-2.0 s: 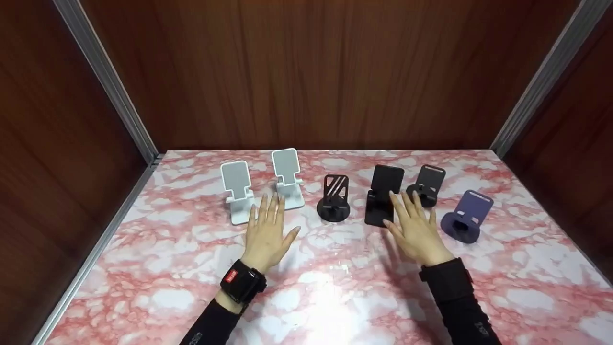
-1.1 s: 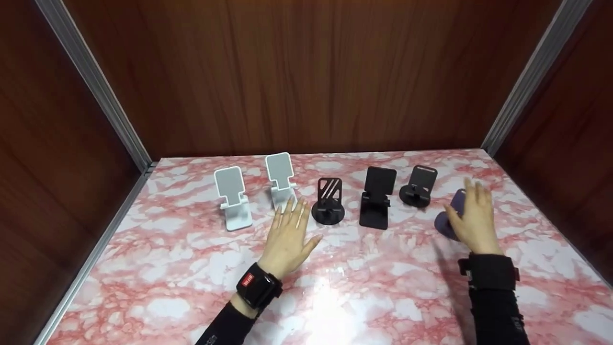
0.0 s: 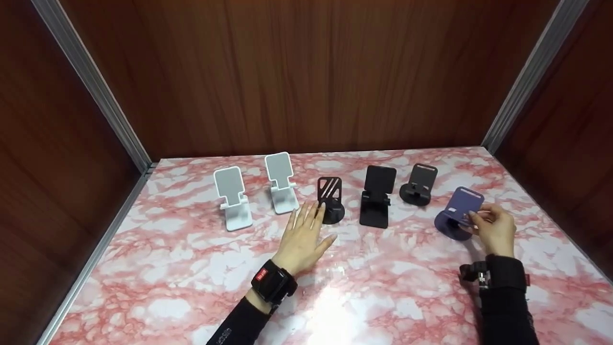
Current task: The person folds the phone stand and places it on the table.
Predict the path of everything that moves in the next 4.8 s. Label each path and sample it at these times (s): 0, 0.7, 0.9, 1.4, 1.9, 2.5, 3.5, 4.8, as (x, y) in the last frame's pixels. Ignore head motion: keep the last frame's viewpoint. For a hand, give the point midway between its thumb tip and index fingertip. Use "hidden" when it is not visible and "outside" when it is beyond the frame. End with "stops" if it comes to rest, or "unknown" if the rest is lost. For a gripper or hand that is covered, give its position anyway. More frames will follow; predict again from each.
purple folding phone stand: (460, 213) (449, 200) (441, 195) (411, 197) (380, 208) (362, 215) (353, 219) (357, 220)
right hand: (476, 208) (464, 194) (457, 189) (425, 190) (395, 202) (377, 209) (373, 212) (378, 219)

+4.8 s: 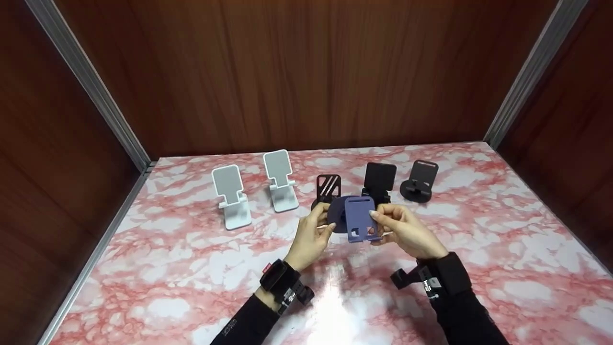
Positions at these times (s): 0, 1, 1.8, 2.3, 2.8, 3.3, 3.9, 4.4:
right hand: (378, 217) (372, 220) (363, 210) (364, 215) (364, 217) (364, 219) stops

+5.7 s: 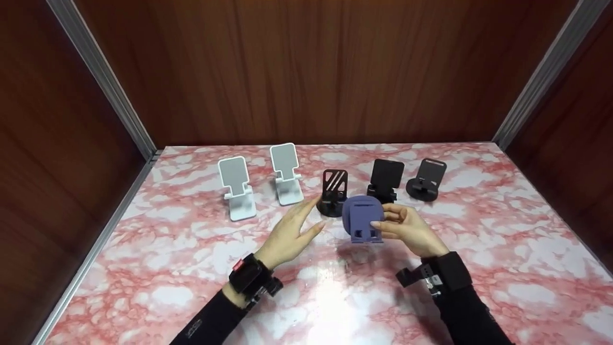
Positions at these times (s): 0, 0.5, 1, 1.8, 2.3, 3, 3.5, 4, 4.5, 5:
purple folding phone stand: (364, 219) (399, 221) (436, 224) (443, 220) stops
left hand: (326, 206) (292, 206) (277, 211) (273, 210) (274, 212) (274, 213) (283, 216) (299, 226) unknown
right hand: (376, 216) (414, 219) (450, 221) (461, 214) (463, 215) (461, 209) (459, 199) (449, 179) (442, 176) (438, 176)

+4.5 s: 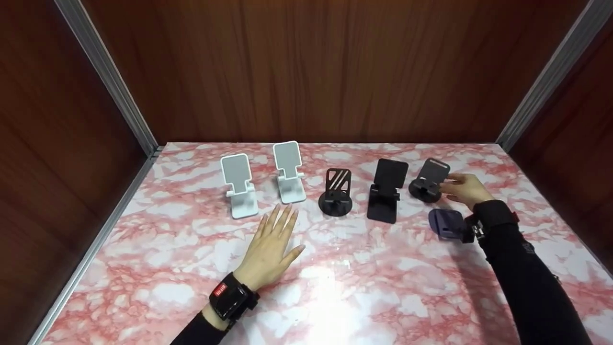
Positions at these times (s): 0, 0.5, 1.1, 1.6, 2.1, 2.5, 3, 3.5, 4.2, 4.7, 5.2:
dark gray round-base phone stand: (429, 180) (428, 184) (442, 176) (431, 174) (397, 182) (371, 197) (342, 210) (321, 223) (316, 229) (315, 226) (310, 224)
right hand: (446, 177) (442, 177) (457, 169) (449, 165) (416, 175) (388, 188) (364, 202) (340, 215) (331, 219) stops

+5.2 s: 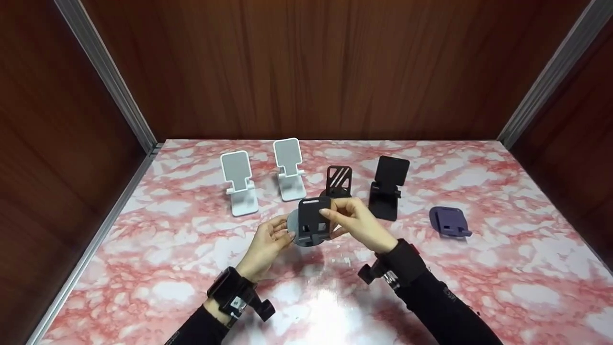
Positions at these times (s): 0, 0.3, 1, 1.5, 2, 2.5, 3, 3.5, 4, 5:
dark gray round-base phone stand: (310, 221) (310, 220) (312, 222) (313, 223) (314, 227) (313, 225) (315, 225) (329, 220) (337, 212) (338, 215)
left hand: (300, 221) (299, 220) (300, 215) (299, 213) (299, 214) (300, 214) (303, 215) (321, 210) (334, 204) (334, 205)
right hand: (332, 216) (330, 215) (328, 216) (327, 219) (327, 224) (328, 222) (325, 215) (340, 212) (348, 205) (348, 209)

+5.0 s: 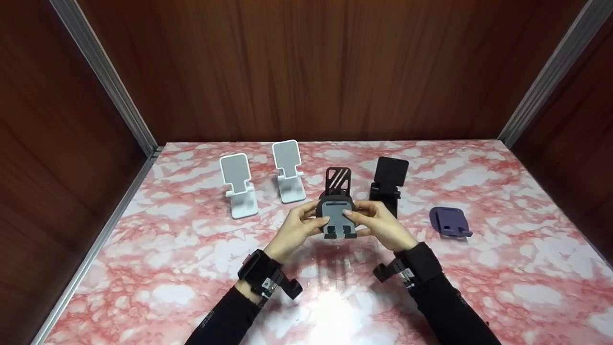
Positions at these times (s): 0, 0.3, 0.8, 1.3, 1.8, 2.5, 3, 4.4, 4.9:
dark gray round-base phone stand: (337, 217) (337, 217) (336, 219) (336, 222) (337, 220) (366, 206) (430, 181) hidden hidden
left hand: (333, 207) (333, 207) (333, 209) (333, 211) (334, 209) (326, 198) (306, 202) (295, 210) unknown
right hand: (347, 210) (346, 212) (347, 214) (346, 215) (347, 211) (377, 197) (441, 173) unknown

